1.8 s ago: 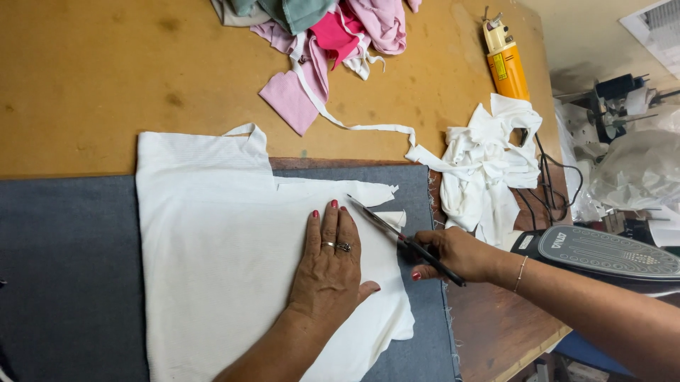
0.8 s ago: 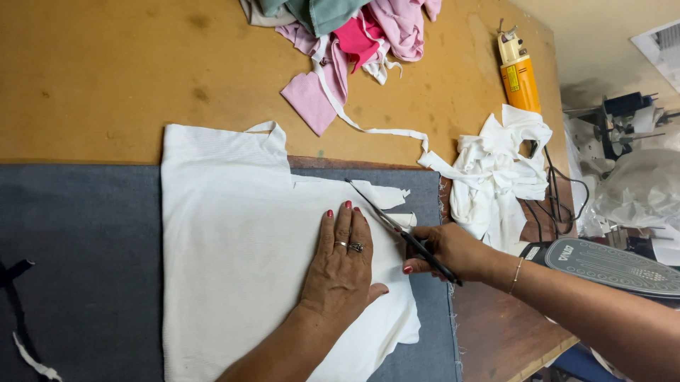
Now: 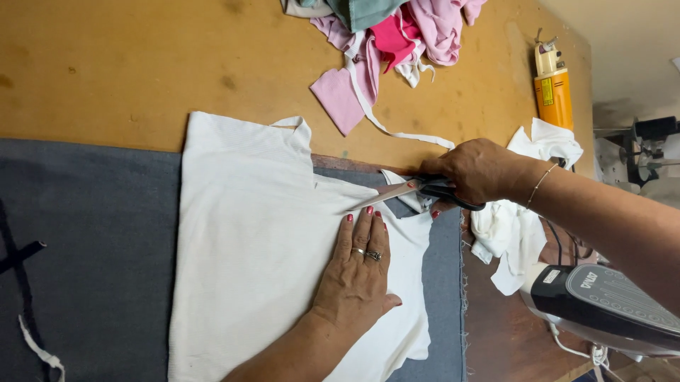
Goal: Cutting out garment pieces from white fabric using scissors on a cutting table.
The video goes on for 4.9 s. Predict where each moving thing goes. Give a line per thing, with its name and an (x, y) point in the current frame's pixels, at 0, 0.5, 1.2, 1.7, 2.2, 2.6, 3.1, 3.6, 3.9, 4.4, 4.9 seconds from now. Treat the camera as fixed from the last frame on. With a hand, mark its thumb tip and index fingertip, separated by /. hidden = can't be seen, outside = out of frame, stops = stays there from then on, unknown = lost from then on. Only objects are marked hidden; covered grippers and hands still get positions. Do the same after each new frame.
black and red handled scissors: (419, 186) (423, 185) (416, 184) (406, 187) (389, 200) (383, 213) (373, 216) (358, 210) (336, 206) (304, 196) (295, 156)
left hand: (401, 301)/(386, 223) (399, 303)/(385, 224) (400, 301)/(385, 224) (400, 300)/(384, 225) (384, 274)/(403, 260) (381, 313)/(398, 283) (294, 319)/(260, 244) (295, 318)/(259, 243) (294, 318)/(259, 241) (292, 319)/(258, 242) (292, 319)/(262, 247)
right hand: (435, 211)/(420, 175) (439, 207)/(434, 173) (436, 208)/(425, 174) (424, 215)/(411, 175) (411, 232)/(398, 190) (395, 250)/(381, 205) (384, 261)/(398, 225) (371, 255)/(365, 209) (348, 255)/(352, 212) (322, 247)/(321, 201) (308, 201)/(327, 157)

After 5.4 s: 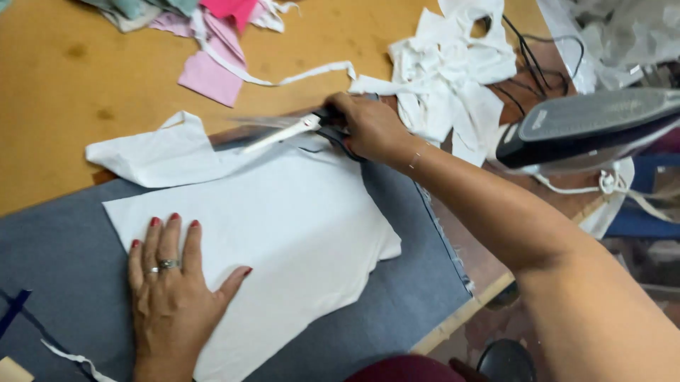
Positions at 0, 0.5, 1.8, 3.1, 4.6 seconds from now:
black and red handled scissors: (314, 122) (401, 143) (458, 282) (259, 183) (216, 176)
white fabric bodice piece: (255, 239) (255, 239) (332, 320) (298, 320) (298, 320)
small curved white fabric scrap: (372, 86) (356, 82) stops
left hand: (247, 265)/(194, 226) (241, 263)/(201, 235) outside (337, 300)/(263, 265) (328, 299)/(260, 264)
right hand: (349, 134)/(331, 108) (393, 174)/(412, 141) (451, 305)/(459, 265) (293, 192)/(258, 170) (219, 153)/(203, 160)

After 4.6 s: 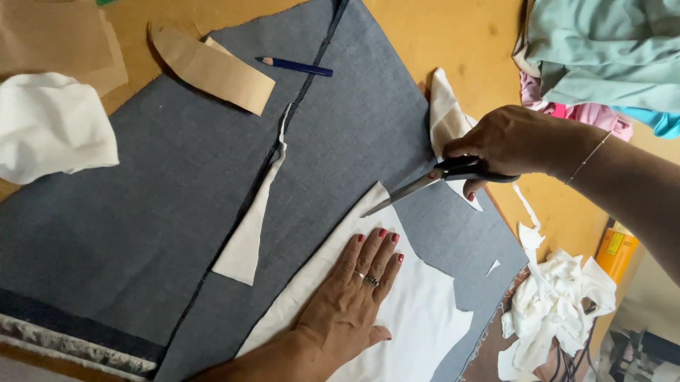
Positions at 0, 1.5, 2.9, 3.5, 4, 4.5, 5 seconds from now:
black and red handled scissors: (440, 173) (402, 192) (382, 210) (373, 217) (522, 249) outside outside
left hand: (394, 335)/(404, 255) (395, 334)/(405, 255) (391, 334)/(404, 254) (394, 333)/(406, 252) (394, 335)/(414, 257) (393, 343)/(413, 269) outside/(470, 349)
right hand: (476, 173)/(445, 155) (428, 209)/(408, 167) (414, 221)/(393, 188) (405, 222)/(380, 194) (489, 321)/(512, 243) outside outside

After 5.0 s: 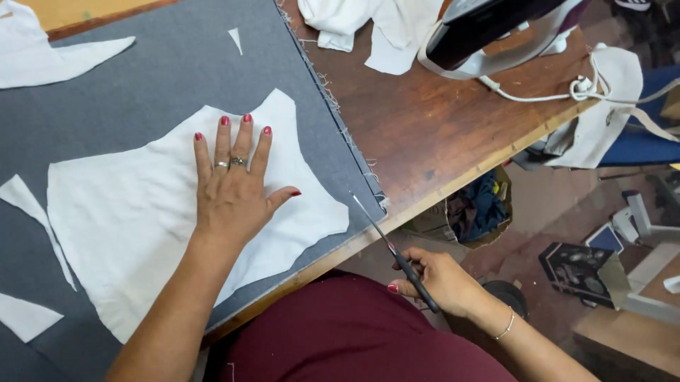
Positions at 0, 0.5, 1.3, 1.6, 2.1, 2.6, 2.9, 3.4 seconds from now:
black and red handled scissors: (396, 256) (381, 299) (350, 325) (352, 299) (384, 295) (387, 278) (402, 241) (425, 127)
left hand: (295, 189)/(263, 130) (313, 241)/(311, 218) (327, 223)/(321, 234) (329, 225)/(319, 239) (334, 230)/(335, 231) (318, 231)/(320, 236) (316, 218)/(324, 231) (286, 225)/(288, 220)
right hand: (388, 285)/(397, 272) (363, 330)/(376, 316) (343, 359)/(338, 352) (349, 326)/(333, 326) (371, 326)/(354, 315) (386, 327)/(368, 302) (405, 278)/(400, 263) (443, 165)/(440, 124)

